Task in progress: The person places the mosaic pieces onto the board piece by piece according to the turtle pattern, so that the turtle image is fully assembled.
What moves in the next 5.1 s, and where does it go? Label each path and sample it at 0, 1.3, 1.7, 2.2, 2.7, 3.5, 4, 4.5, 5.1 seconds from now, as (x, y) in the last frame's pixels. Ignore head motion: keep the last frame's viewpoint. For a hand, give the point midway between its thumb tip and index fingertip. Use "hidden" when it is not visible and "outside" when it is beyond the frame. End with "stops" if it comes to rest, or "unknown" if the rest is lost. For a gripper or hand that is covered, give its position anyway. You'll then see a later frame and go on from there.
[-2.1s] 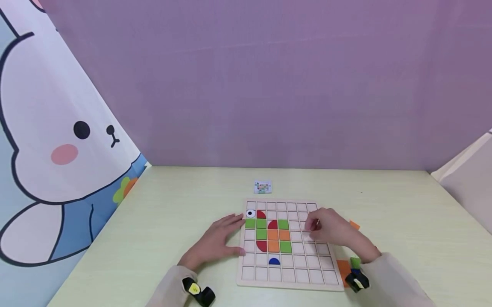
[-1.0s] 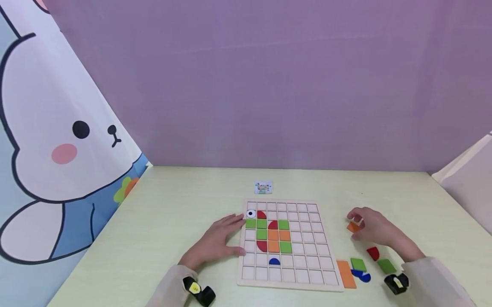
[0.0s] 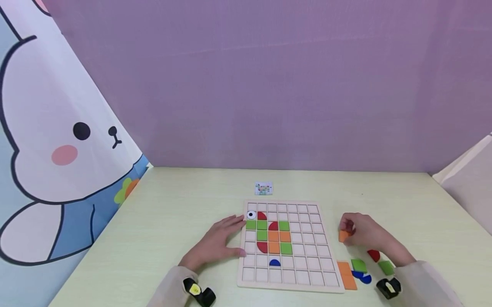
orange square tile: (344, 235) (309, 226) (299, 225) (295, 226) stops
right hand: (342, 239) (308, 225) (297, 223) (294, 224) (292, 225) (296, 226) (311, 229) (334, 238) (350, 258)

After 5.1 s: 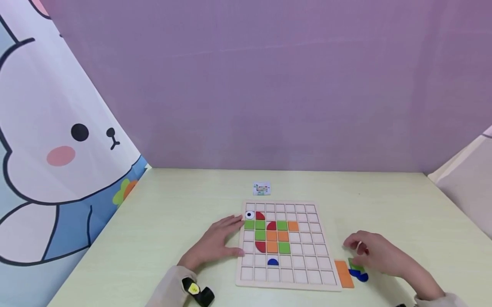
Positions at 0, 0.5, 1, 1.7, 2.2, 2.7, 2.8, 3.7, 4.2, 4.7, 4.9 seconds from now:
green square tile: (355, 264) (354, 263) (352, 262) (348, 257) (330, 244) (312, 238) (309, 236) (295, 237) stops
right hand: (347, 257) (350, 263) (349, 264) (345, 257) (326, 243) (308, 237) (306, 236) (292, 235) (292, 235) stops

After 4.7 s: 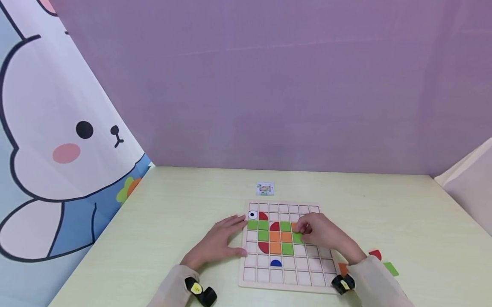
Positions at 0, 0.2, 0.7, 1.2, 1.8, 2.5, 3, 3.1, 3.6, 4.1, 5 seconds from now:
orange square tile: (344, 269) (344, 269) (344, 269) (344, 269) (344, 269) (344, 269) (346, 270) (346, 270) (347, 273) (345, 265) (313, 250)
right hand: (296, 237) (299, 236) (316, 240) (336, 250) (353, 260) (349, 275) (348, 280) (347, 280) (347, 276) (344, 266) (313, 250)

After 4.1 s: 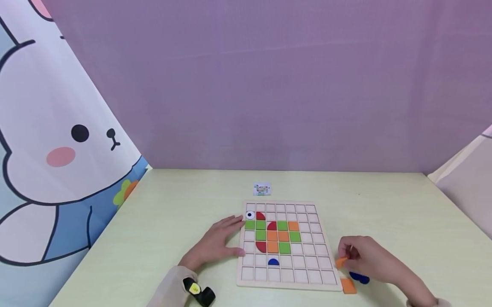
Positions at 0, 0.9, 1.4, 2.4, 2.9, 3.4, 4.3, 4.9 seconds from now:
orange square tile: (341, 263) (310, 248) (300, 246) stops
red quarter-circle tile: (372, 251) (372, 251) (372, 251) (372, 251) hidden hidden (371, 253) (355, 251)
right hand: (340, 264) (309, 248) (299, 245) (297, 249) (318, 244) (352, 247) (369, 255) (353, 254)

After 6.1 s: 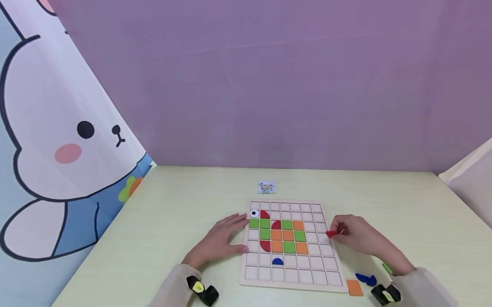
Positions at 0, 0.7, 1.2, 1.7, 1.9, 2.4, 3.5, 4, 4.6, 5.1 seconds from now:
red quarter-circle tile: (331, 234) (314, 222) (311, 224) stops
right hand: (331, 239) (313, 226) (310, 228) (308, 230) (308, 228) (309, 228) (349, 260) (350, 281) (351, 289) (351, 284)

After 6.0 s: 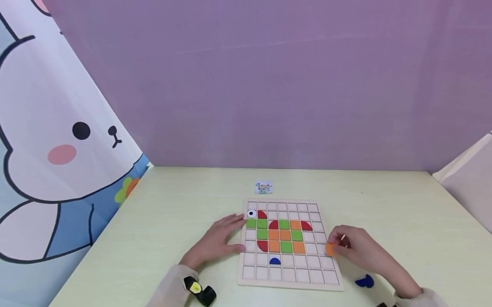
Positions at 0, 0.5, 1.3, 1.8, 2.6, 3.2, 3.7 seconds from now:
orange square tile: (331, 249) (315, 238) (309, 237) stops
right hand: (330, 248) (315, 236) (309, 234) (311, 236) (342, 247) (364, 259) (381, 267)

